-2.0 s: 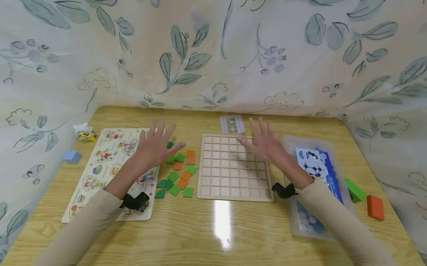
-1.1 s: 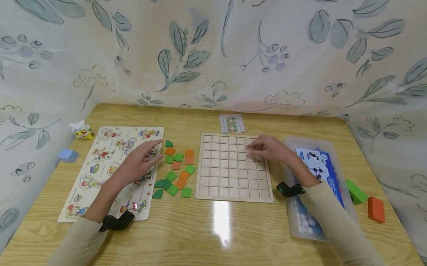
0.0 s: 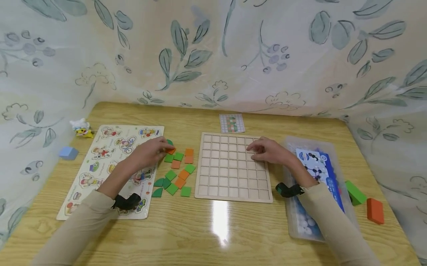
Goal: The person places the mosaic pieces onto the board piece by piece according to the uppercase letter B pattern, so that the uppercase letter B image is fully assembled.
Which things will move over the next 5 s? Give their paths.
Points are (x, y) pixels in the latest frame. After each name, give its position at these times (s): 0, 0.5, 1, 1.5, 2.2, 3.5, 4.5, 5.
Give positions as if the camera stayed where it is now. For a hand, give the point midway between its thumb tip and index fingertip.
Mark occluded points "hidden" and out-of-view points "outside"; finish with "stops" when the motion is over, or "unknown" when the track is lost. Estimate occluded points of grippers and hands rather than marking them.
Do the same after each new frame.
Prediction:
orange square tile: (171, 151) (171, 152) (171, 153) (171, 151) (221, 148) (225, 147) stops
left hand: (172, 152) (172, 154) (172, 154) (174, 152) (225, 150) (228, 150) stops

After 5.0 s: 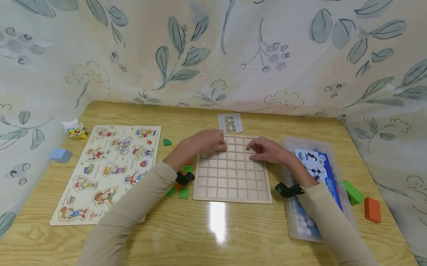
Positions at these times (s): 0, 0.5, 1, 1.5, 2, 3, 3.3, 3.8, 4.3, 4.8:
light green square tile: (167, 162) (167, 162) (167, 162) (167, 162) (167, 162) (168, 163) (169, 164) (179, 153) (221, 148) (236, 147)
left hand: (227, 149) (165, 153) (161, 168) (168, 160) (170, 160) (171, 164) (170, 166) (181, 156) (223, 150) (236, 150)

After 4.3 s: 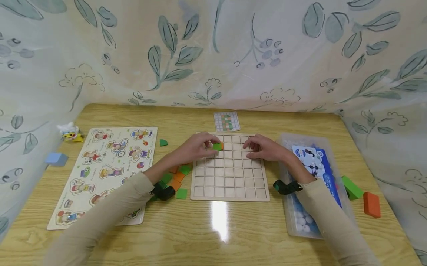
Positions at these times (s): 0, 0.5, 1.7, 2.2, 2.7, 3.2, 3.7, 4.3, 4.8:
light green square tile: (218, 147) (233, 146) (228, 146) stops
left hand: (220, 149) (233, 148) (217, 143) (165, 145) stops

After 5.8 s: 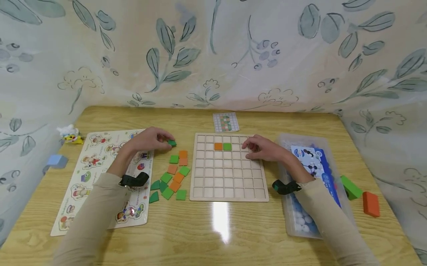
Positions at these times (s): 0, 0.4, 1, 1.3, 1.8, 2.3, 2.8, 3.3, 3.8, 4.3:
dark green quarter-circle tile: (171, 143) (230, 145) (236, 148) stops
left hand: (174, 144) (231, 147) (239, 149) (239, 150) (240, 153) (195, 146) (161, 176) (164, 179) stops

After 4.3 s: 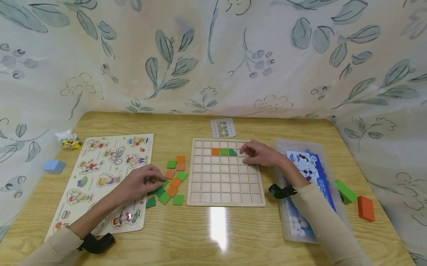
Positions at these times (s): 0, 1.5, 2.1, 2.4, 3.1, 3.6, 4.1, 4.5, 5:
light green square tile: (165, 183) (162, 178) (163, 178) (165, 166) (217, 162) stops
left hand: (164, 183) (163, 180) (164, 180) (168, 171) (219, 165) (219, 163) (219, 163) (218, 163) (217, 167)

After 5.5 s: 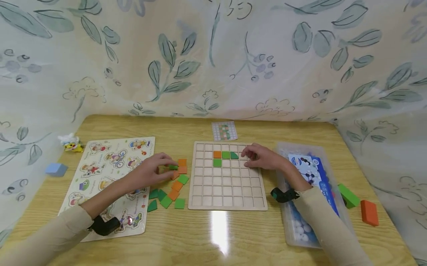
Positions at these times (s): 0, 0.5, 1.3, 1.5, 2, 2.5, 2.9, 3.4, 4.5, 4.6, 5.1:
orange square tile: (175, 176) (175, 176) (175, 176) (175, 176) (174, 176) (173, 177) (174, 177) (176, 177) (233, 162) (235, 161) (236, 165)
left hand: (177, 172) (170, 177) (171, 174) (171, 174) (172, 176) (172, 178) (174, 179) (175, 180) (234, 166) (236, 165) (238, 168)

